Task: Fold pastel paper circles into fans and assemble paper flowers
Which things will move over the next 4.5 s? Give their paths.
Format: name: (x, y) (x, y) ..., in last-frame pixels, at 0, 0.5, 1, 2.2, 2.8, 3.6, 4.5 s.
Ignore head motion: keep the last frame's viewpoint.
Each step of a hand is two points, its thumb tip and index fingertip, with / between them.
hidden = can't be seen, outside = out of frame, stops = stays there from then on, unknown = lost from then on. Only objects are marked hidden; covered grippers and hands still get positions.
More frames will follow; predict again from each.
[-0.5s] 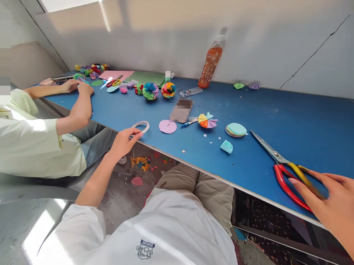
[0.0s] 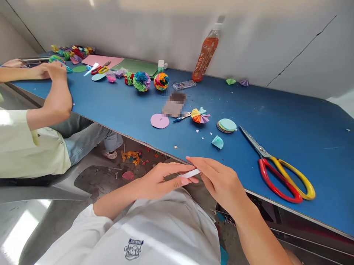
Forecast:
white tape roll: (190, 174) (192, 192) (201, 176) (204, 189) (215, 205) (196, 188) (208, 189)
left hand: (187, 180)/(200, 168) (183, 184)/(190, 181) (190, 193)/(193, 177) (209, 210)/(209, 210) (200, 200)/(206, 199) (183, 171)/(180, 171) (205, 176)/(209, 177)
right hand: (201, 166)/(185, 159) (191, 173)/(176, 165) (204, 158)/(194, 150) (209, 183)/(211, 167) (220, 206)/(205, 205) (207, 189)/(197, 192) (269, 168)/(277, 166)

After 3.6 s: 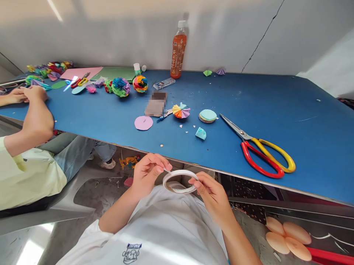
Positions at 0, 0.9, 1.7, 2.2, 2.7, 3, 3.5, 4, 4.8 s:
white tape roll: (180, 181) (182, 179) (170, 155) (161, 147) (162, 143) stops
large red and yellow scissors: (249, 139) (249, 139) (235, 145) (214, 140) (220, 141) (216, 138) (210, 132) (209, 132) (206, 133)
left hand: (163, 167)/(162, 168) (181, 168)/(184, 169) (175, 116)/(169, 121) (163, 113)/(159, 117) (166, 113)/(161, 115) (171, 114)/(165, 117) (172, 118)/(166, 120) (173, 123)/(169, 125) (167, 145)/(148, 129)
right hand: (194, 180)/(188, 185) (251, 148)/(260, 145) (235, 164)/(243, 139) (222, 155)/(221, 132) (229, 155)/(227, 133) (227, 149)/(221, 129) (221, 140)/(217, 124) (221, 137)/(218, 124) (210, 141)/(210, 129)

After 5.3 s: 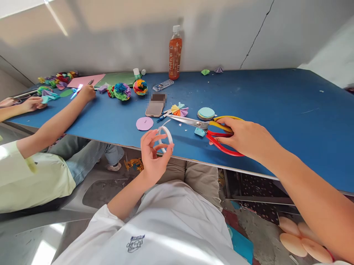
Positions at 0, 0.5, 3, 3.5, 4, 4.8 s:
white tape roll: (164, 141) (133, 128) (141, 132) stops
large red and yellow scissors: (206, 126) (271, 135) hidden (255, 185) (257, 157) (259, 127)
short white tape strip: hidden hidden (178, 142) (159, 130) (167, 130) (206, 168)
short white tape strip: hidden hidden hidden (174, 152) (182, 164) (202, 205)
left hand: (172, 145)/(157, 131) (138, 120)/(137, 112) (187, 157)/(173, 145) (169, 148)/(155, 133) (178, 160)/(166, 132) (197, 203)/(203, 169)
right hand: (211, 134)/(214, 124) (265, 152)/(274, 147) unknown

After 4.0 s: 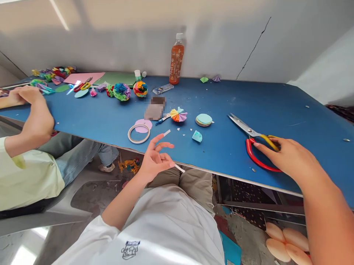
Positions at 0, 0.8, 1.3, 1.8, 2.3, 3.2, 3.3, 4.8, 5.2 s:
large red and yellow scissors: (250, 164) (252, 136) stops
short white tape strip: (166, 133) (202, 174) (196, 167) (197, 144) (174, 162) hidden hidden (142, 152) (142, 152)
short white tape strip: (180, 169) (197, 211) (194, 187) (184, 169) (170, 185) (140, 154) (141, 154) (211, 181) (213, 173)
left hand: (176, 164)/(165, 135) (194, 210)/(199, 175) (187, 181)/(188, 154) (177, 161)/(179, 161) (169, 185)/(165, 174) (141, 157)/(136, 153) (141, 157)/(135, 154) (202, 182)/(208, 184) (209, 176)/(212, 165)

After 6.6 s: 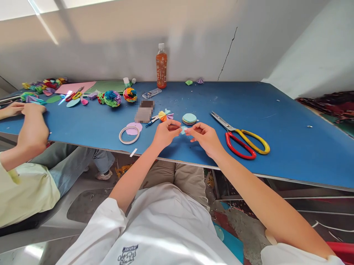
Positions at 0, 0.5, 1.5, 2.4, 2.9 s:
teal folded paper fan: (184, 130) (184, 131) (185, 127) (187, 126) (189, 124)
right hand: (185, 129)/(192, 131) (185, 131)/(189, 134) (187, 130)/(189, 130) (190, 129)/(189, 122) (192, 127)/(192, 128)

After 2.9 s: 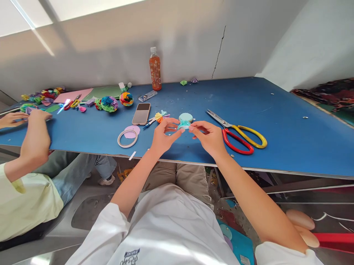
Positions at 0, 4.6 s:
teal folded paper fan: (184, 124) (171, 148)
left hand: (183, 130)/(178, 124) (170, 152)/(167, 157)

